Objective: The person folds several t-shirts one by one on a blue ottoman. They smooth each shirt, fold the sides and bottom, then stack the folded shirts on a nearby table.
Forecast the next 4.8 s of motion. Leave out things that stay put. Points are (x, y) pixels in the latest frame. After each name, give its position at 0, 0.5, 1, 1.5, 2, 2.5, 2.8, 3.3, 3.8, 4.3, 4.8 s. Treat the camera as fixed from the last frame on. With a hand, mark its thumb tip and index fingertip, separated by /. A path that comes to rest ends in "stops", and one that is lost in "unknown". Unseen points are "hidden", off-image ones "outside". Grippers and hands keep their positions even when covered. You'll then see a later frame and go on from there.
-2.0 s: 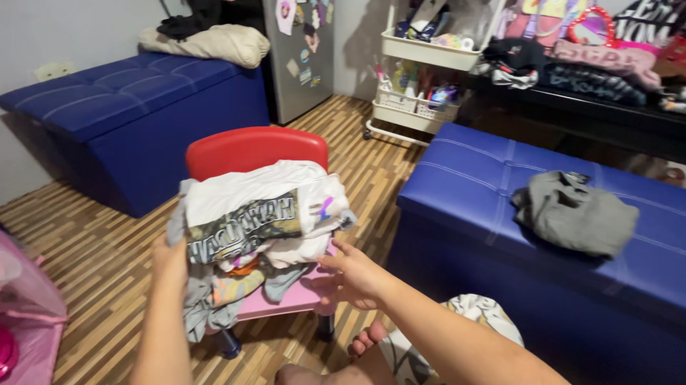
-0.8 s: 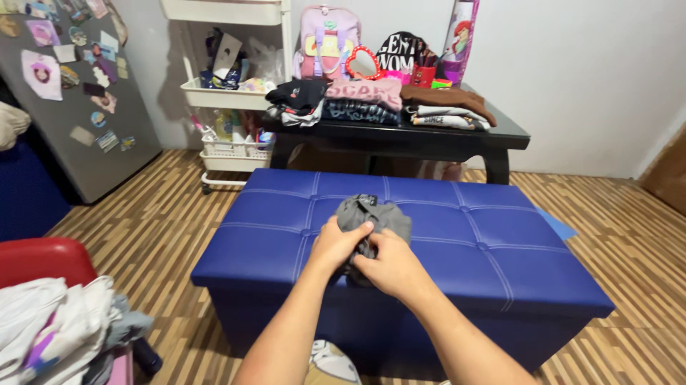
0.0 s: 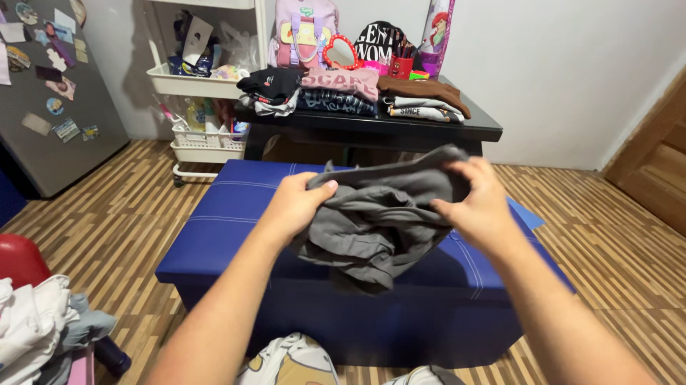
gray Mossimo t-shirt: (377, 219) (386, 204) (394, 188) (472, 161) (320, 234) (340, 246) (356, 244) (364, 247) (351, 248) (376, 253) (381, 265)
left hand: (333, 185)/(332, 189) (292, 145)/(293, 132) (308, 147)/(301, 128) (335, 131)/(354, 126) (261, 227)/(281, 220) (212, 297)/(187, 275) (203, 306)/(185, 278) (287, 215)/(280, 217) (234, 187)/(227, 194) (289, 168)/(251, 168) (290, 188)/(276, 167)
right hand: (440, 204)/(451, 169) (518, 177)/(511, 116) (596, 121)/(605, 104) outside (314, 136)/(304, 96) (446, 230)/(446, 225) (485, 216)/(499, 213) (504, 201)/(501, 201) (457, 209)/(487, 193) (512, 255)/(515, 242) (473, 185)/(477, 190)

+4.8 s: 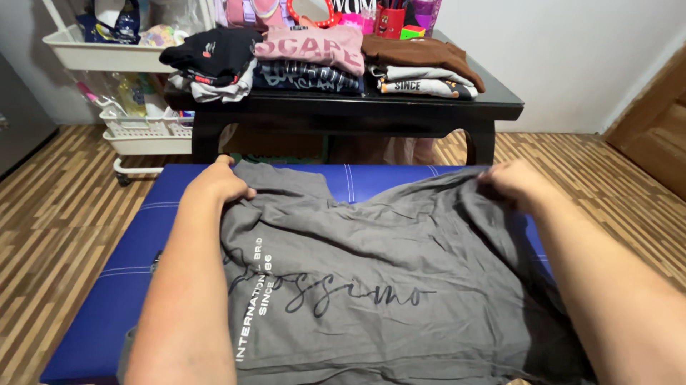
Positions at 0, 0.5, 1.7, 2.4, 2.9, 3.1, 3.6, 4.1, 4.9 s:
gray Mossimo t-shirt: (370, 287) (356, 230) (364, 262) (363, 263) (362, 261) (362, 266) (355, 262) stops
left hand: (252, 192)/(231, 164) (174, 78)/(166, 65) (183, 378)/(184, 361) (232, 248)/(224, 227) (296, 232)/(289, 207) (246, 213)/(227, 192) (231, 212)/(211, 195) (220, 207)/(204, 192) (244, 223)/(219, 201)
right hand: (478, 179)/(482, 183) (519, 99)/(522, 93) (590, 295)/(594, 285) (470, 283)/(477, 256) (470, 288)/(474, 253) (480, 286)/(483, 255) (489, 185)/(517, 194) (500, 160)/(519, 145) (539, 236)/(552, 215)

